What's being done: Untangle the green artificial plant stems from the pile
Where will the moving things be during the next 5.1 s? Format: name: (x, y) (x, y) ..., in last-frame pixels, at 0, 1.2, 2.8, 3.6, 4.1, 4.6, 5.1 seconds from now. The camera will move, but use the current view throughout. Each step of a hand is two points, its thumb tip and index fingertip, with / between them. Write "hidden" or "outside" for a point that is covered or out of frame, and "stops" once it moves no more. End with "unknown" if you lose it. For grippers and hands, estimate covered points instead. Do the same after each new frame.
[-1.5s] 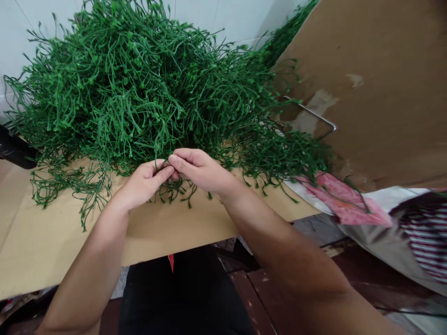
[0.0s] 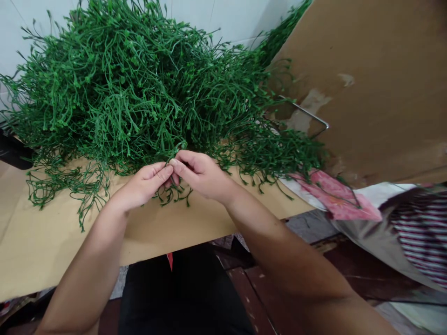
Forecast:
green artificial plant sprig: (170, 173) (173, 169) (161, 168) (159, 170) (162, 169) (167, 165) (141, 170)
left hand: (180, 167)/(175, 183) (174, 162)/(174, 157) (162, 153)/(158, 163) (165, 157)/(157, 168) (168, 160)/(157, 173) (168, 163)/(159, 180) (148, 151)/(143, 178)
right hand: (166, 166)/(177, 179) (175, 162)/(181, 174) unknown

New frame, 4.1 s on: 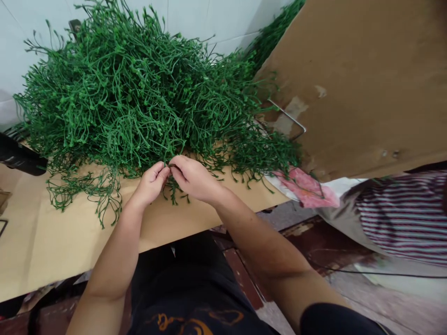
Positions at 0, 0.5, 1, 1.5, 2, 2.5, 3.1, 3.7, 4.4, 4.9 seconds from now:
green artificial plant sprig: (169, 175) (174, 174) (156, 182) (173, 174) (179, 174) (179, 173) (178, 175) (179, 178) (178, 178) (187, 181)
left hand: (174, 168)/(164, 178) (176, 175)/(168, 186) (163, 170)/(157, 187) (183, 173)/(175, 175) (183, 173)/(180, 182) (180, 171)/(176, 179) (178, 177)/(173, 183) (180, 177)/(179, 181) (176, 181)/(176, 187) (186, 187)/(178, 191)
right hand: (173, 168)/(171, 173) (181, 173)/(191, 175) (213, 146)/(219, 162) (188, 169)/(201, 179) (181, 170)/(193, 183) (182, 169)/(193, 183) (179, 175)/(187, 188) (183, 174)/(193, 187) (179, 177)/(188, 189) (191, 185)/(202, 195)

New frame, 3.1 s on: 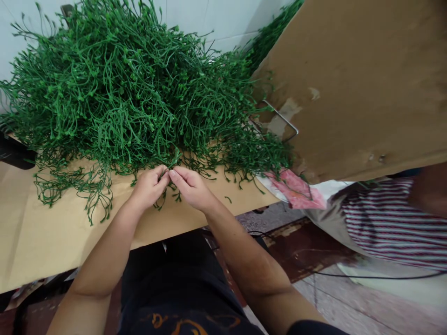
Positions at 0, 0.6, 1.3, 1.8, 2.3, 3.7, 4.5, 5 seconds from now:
green artificial plant sprig: (169, 172) (170, 175) (169, 176) (177, 179) (153, 171) (164, 176) (167, 173) (167, 174)
left hand: (170, 174)/(165, 181) (171, 174)/(170, 178) (168, 178)/(167, 185) (176, 185)/(168, 188) (151, 157)/(155, 165) (167, 164)/(161, 180) (169, 166)/(163, 182) (172, 170)/(164, 183)
right hand: (169, 172)/(178, 186) (173, 171)/(183, 185) (170, 174)/(178, 187) (180, 182)/(192, 194) (218, 146)/(225, 160) (166, 172)/(168, 181) (170, 171)/(173, 182) (170, 182)/(171, 187)

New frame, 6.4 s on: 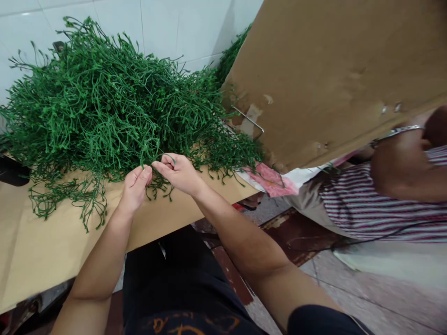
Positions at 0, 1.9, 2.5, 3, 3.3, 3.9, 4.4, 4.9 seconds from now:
green artificial plant sprig: (150, 167) (139, 184) (139, 189) (130, 152) (137, 160) (144, 165) (134, 199) (134, 196)
left hand: (152, 166)/(145, 183) (145, 184)/(140, 207) (144, 190)/(139, 210) (122, 151)/(126, 148) (134, 153)/(136, 159) (135, 163)/(137, 168) (129, 202)/(131, 206) (128, 195)/(132, 200)
right hand: (147, 164)/(169, 170) (249, 127)/(266, 118) (146, 161)/(145, 164) (138, 154)/(150, 162) (145, 168)/(150, 169) (155, 164)/(153, 157) (160, 173)/(158, 166) (148, 191)/(142, 183)

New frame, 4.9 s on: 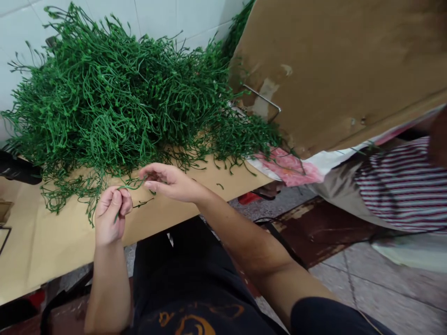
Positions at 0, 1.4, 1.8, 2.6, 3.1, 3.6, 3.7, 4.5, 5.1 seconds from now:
green artificial plant sprig: hidden hidden hidden (146, 185) (135, 189) (134, 189) (140, 190) (139, 186) (140, 189)
left hand: (121, 192)/(127, 196) (89, 275)/(90, 280) (91, 258)/(100, 252) (141, 191)/(142, 188) (114, 196)/(117, 195) (106, 198)/(109, 202) (139, 204)/(142, 203) (138, 196)/(143, 194) (135, 182)/(139, 179)
right hand: (143, 186)/(139, 179) (147, 183)/(145, 179) (144, 170)/(141, 170) (154, 184)/(153, 186) (159, 181)/(162, 188) (152, 187)/(154, 182) (145, 195)/(148, 193) (142, 185)/(140, 176) (147, 182)/(151, 185)

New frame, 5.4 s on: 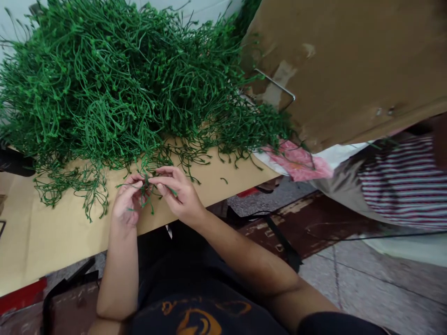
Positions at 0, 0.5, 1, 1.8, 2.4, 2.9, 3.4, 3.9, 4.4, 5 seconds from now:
green artificial plant sprig: (146, 188) (154, 183) (155, 186) (162, 185) (168, 167) (182, 154) (166, 161) (163, 167) (162, 166) (166, 169)
left hand: (144, 182)/(141, 179) (147, 184)/(143, 171) (145, 188)/(141, 182) (160, 191)/(161, 197) (180, 213)/(184, 223) (181, 200)/(183, 203) (224, 186)/(228, 189) (158, 166)/(160, 167) (157, 158)/(154, 160) (172, 168)/(165, 173)
right hand: (160, 186)/(149, 183) (170, 172)/(161, 177) (160, 178)/(160, 180) (164, 176)/(167, 179) (172, 152)/(184, 164) (188, 138)/(187, 146) (166, 155)/(176, 163) (168, 163)/(166, 167) (163, 163)/(169, 170) (168, 158)/(173, 167)

